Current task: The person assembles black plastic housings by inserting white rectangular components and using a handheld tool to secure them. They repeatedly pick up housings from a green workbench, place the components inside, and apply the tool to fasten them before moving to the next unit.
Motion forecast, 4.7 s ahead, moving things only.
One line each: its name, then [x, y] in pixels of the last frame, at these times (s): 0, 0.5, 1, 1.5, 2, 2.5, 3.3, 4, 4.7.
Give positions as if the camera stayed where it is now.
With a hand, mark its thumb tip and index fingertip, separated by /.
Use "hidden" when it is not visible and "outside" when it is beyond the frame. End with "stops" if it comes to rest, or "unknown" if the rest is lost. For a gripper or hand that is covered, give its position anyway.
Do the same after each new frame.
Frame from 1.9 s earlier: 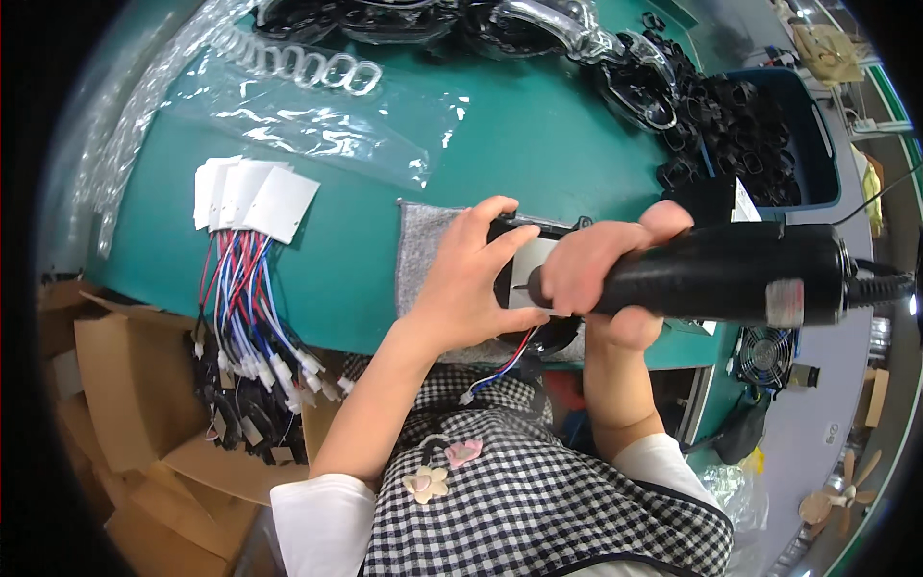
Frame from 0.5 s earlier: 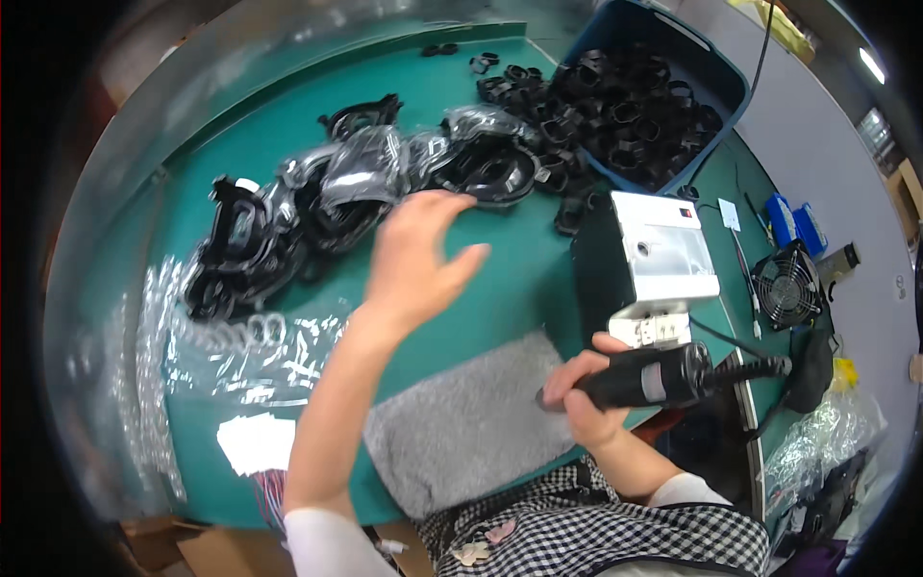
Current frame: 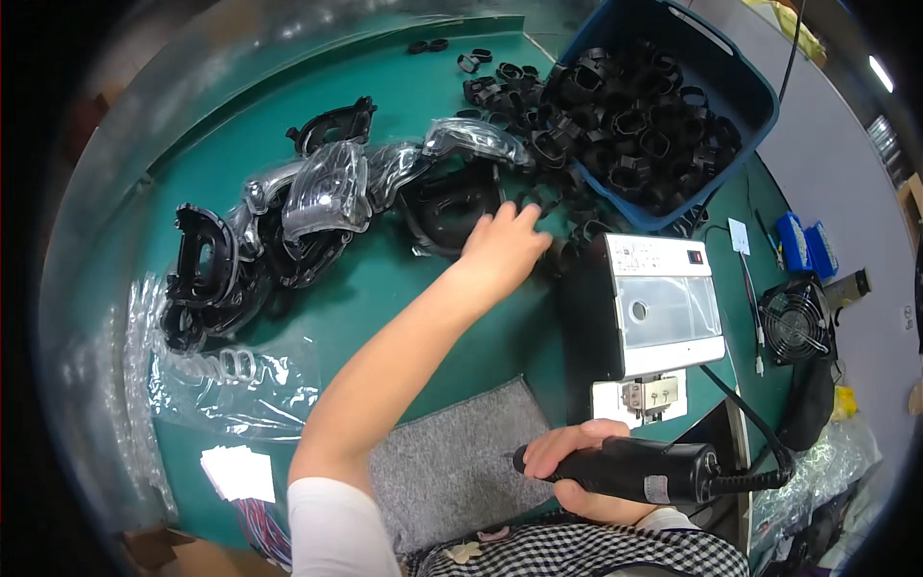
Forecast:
black corded electric screwdriver: [627, 470] [576, 379] [452, 306] [453, 312] [553, 439] [554, 406] [536, 452] [511, 451] [588, 417]
black plastic housing: [451, 206] [429, 228] [443, 465] [447, 477] [447, 477] [447, 477] [441, 463] [452, 458] [462, 438]
clear oval lens: [244, 364] [244, 364] [244, 364] [236, 379] [227, 398] [437, 480] [433, 500] stops
small black plastic ring: hidden [457, 383] [477, 423] [496, 460] [513, 491] [543, 455] [517, 497] [437, 492] [437, 492]
left hand: [516, 254]/[537, 246] [408, 293]/[400, 267] [454, 525]/[461, 524] [266, 357]/[243, 339] [243, 378]/[236, 363] [429, 453]/[421, 453] [446, 499]/[401, 468] [462, 500]/[413, 462] [334, 512]/[284, 478]
right hand: [549, 497]/[591, 417] [518, 430]/[534, 378] [478, 349]/[483, 315] [484, 355]/[489, 322] [532, 499]/[541, 452] [562, 448]/[577, 415] [529, 506]/[535, 463] [509, 509]/[510, 450] [542, 488]/[557, 423]

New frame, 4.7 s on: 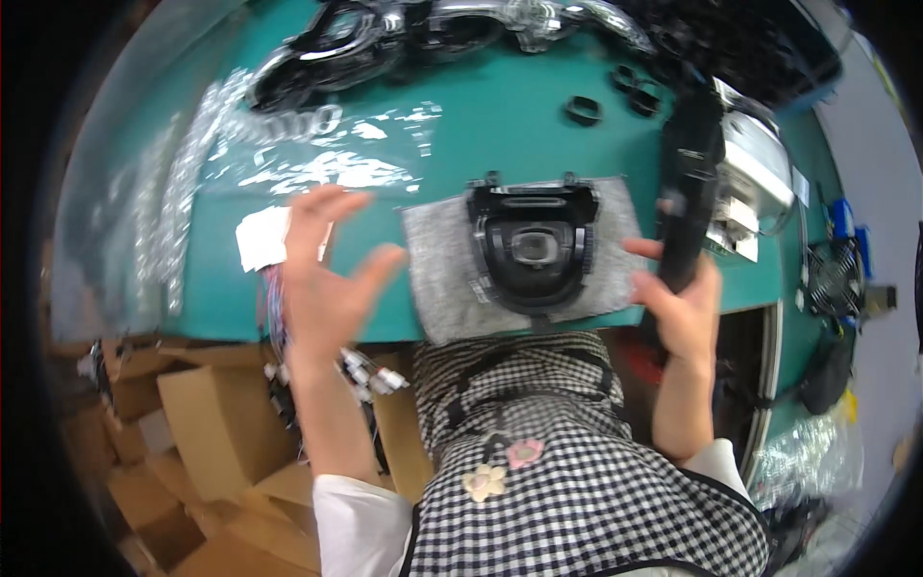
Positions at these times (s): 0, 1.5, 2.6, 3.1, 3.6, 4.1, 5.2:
black corded electric screwdriver: [687, 209] [814, 229] [714, 158] [850, 262] [809, 263] [628, 135] [715, 129]
black plastic housing: [534, 245] [534, 245] [528, 260] [517, 252] [538, 251] [556, 257] [549, 240]
left hand: [400, 258]/[363, 199] [526, 275]/[516, 199] [541, 283]/[541, 210] [534, 278]/[530, 201] [531, 277]/[503, 194] [541, 281]/[512, 202] [540, 275]/[507, 202]
right hand: [634, 276]/[653, 222] [788, 209]/[806, 165] [598, 202]/[590, 130] [835, 227]/[860, 210] [809, 255]/[827, 178] [516, 189]/[546, 107] [640, 109]/[685, 48]

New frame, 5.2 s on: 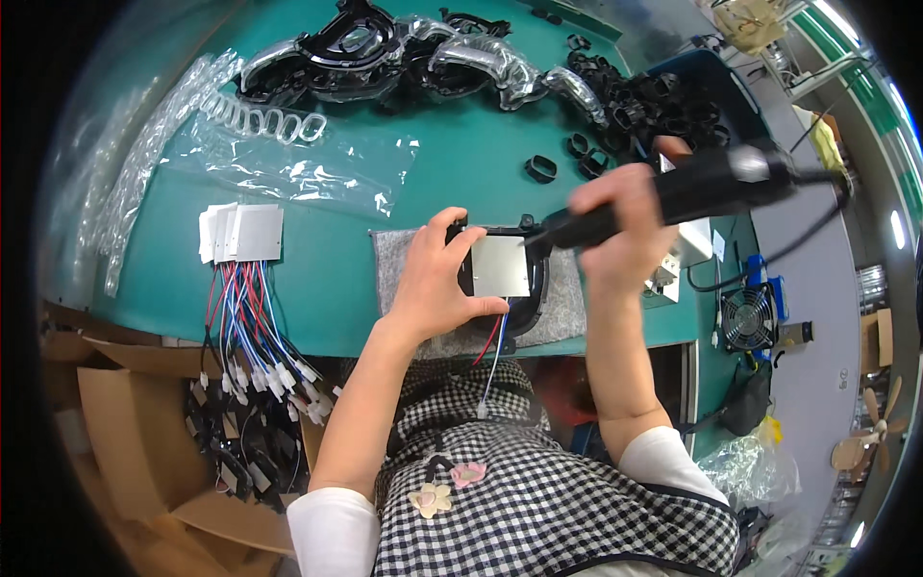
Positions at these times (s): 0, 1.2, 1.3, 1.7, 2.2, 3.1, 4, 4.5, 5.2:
black corded electric screwdriver: [671, 195] [537, 177] [527, 242] [538, 242] [564, 259] [552, 250] [470, 266] [557, 271] [626, 254]
black plastic housing: [350, 36] [350, 36] [362, 31] [435, 156] [494, 287] [494, 287] [491, 295] [487, 287] [497, 282]
clear oval lens: [312, 127] [312, 127] [312, 127] [312, 127] [312, 127] [487, 277] [491, 282] stops
small black plastic ring: [541, 169] [511, 212] [509, 276] hidden hidden hidden hidden [493, 284] [493, 284]
left hand: [498, 303]/[479, 235] [333, 77]/[311, 52] [389, 74]/[360, 30] [417, 236]/[452, 174] [390, 170]/[378, 167] [477, 266]/[471, 259] [465, 320]/[449, 262] [498, 309]/[483, 266] [429, 276]/[399, 222]
right hand: [626, 175]/[659, 135] [519, 227]/[529, 198] [522, 284]/[518, 247] [535, 278]/[561, 256] [554, 291]/[579, 265] [550, 284]/[574, 264] [502, 306]/[506, 265] [542, 318]/[558, 264] [580, 309]/[596, 269]

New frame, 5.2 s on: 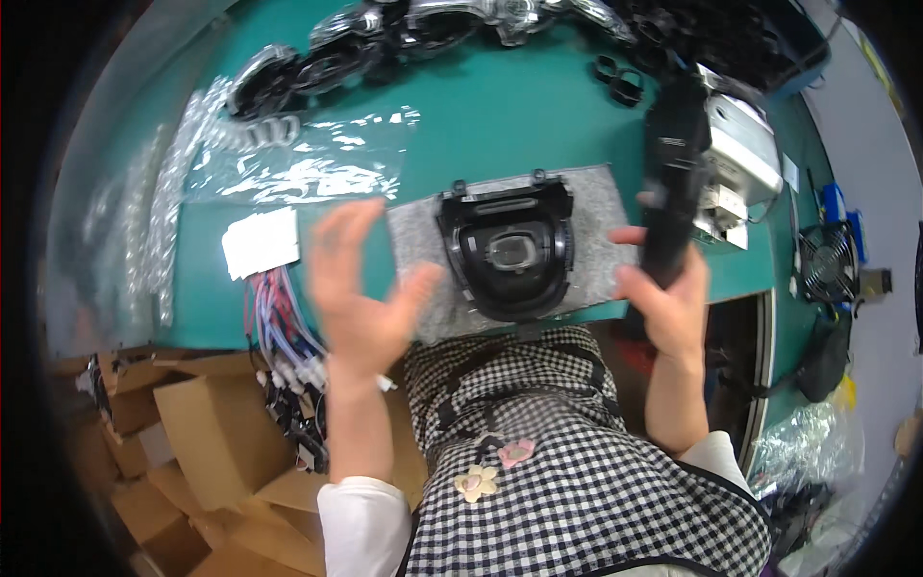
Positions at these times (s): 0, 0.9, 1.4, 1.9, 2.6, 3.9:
black corded electric screwdriver: [672, 195] [742, 283] [834, 240] [809, 210] [721, 165] [582, 95]
black plastic housing: [508, 248] [508, 248] [508, 248] [508, 248] [520, 248] [523, 267]
white rectangular board with wires: [275, 238] [159, 232] [395, 230] [503, 238] [524, 241] hidden
left hand: [427, 259]/[379, 209] [158, 269]/[149, 185] [385, 290]/[371, 169] [510, 283]/[477, 201] [531, 281]/[517, 206] [541, 270]/[522, 200]
right hand: [619, 271]/[638, 217] [671, 274]/[737, 217] [796, 206]/[839, 190] [777, 198]/[801, 146] [595, 185]/[666, 97] [523, 230]/[523, 113]

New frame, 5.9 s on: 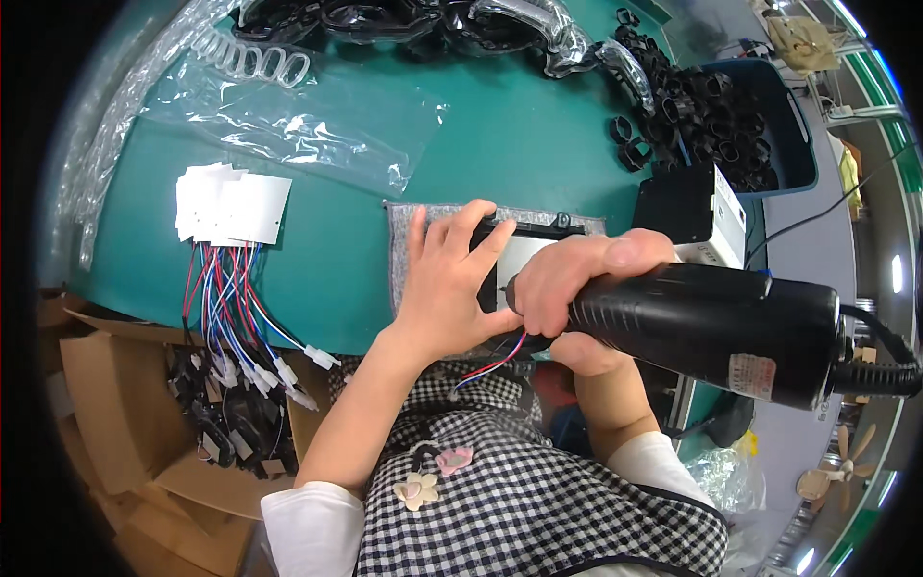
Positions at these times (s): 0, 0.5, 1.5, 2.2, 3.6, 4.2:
black corded electric screwdriver: [692, 325] [673, 261] [604, 133] [613, 102] [576, 215] [568, 221]
black plastic housing: [526, 281] [508, 284] [409, 297] [210, 423] hidden hidden
black plastic housing: [378, 20] [378, 20] [378, 20] [378, 20] [512, 255] [506, 268]
black plastic housing: hidden hidden outside outside outside [409, 58]
white rectangular board with wires: [519, 267] [481, 270] [358, 280] hidden hidden hidden
left hand: [514, 310]/[505, 227] [502, 297]/[503, 219] [380, 388]/[336, 216] [193, 440]/[209, 431] [502, 358]/[525, 301] [365, 96]/[378, 87]
right hand: [544, 350]/[603, 230] [535, 330]/[546, 201] [579, 150]/[588, 151] [591, 134]/[604, 132] [561, 259]/[583, 249] [556, 263]/[583, 245]

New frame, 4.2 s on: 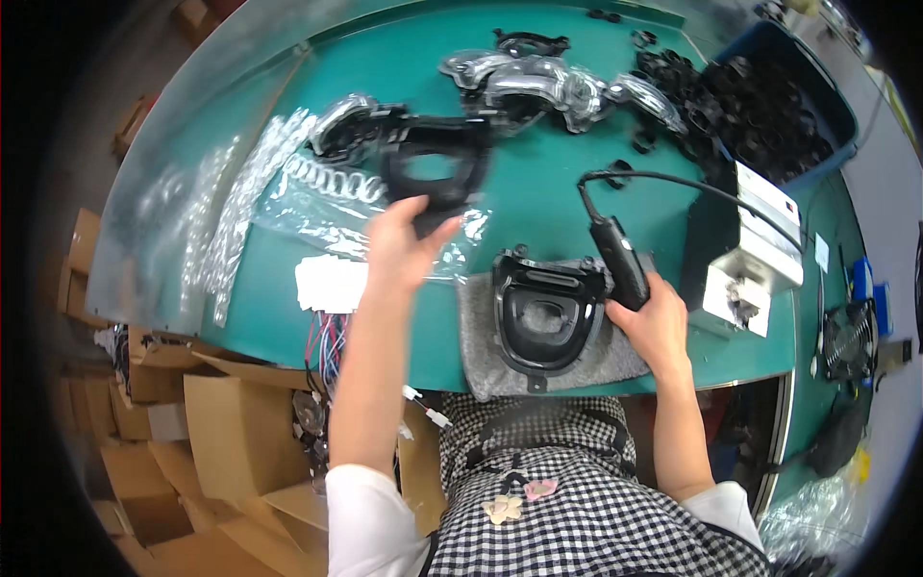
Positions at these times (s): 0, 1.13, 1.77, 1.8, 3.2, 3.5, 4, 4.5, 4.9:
black corded electric screwdriver: [620, 264] [637, 277] [633, 276] [633, 276] [544, 301] [545, 302] [640, 309] [667, 306] [762, 352]
black plastic housing: [545, 317] [545, 317] [545, 317] [545, 317] [567, 330] [566, 330] [572, 327] stops
black plastic housing: [436, 166] [503, 175] stops
clear oval lens: [372, 189] [424, 261] [481, 316] [499, 316] hidden hidden [572, 325] stops
left hand: [419, 197]/[430, 187] [420, 239]/[426, 230] [478, 303]/[474, 296] [490, 305]/[487, 299] [545, 350]/[533, 301] [551, 356]/[542, 305] [579, 352]/[567, 304] [563, 357]/[540, 297] [366, 315]/[356, 262]
right hand: [612, 305]/[641, 283] [644, 316]/[660, 284] [634, 314]/[659, 283] [633, 312]/[660, 282] [582, 341]/[584, 300] [584, 339]/[581, 302] [624, 364]/[639, 309] [629, 344]/[644, 309] [720, 365]/[746, 300]

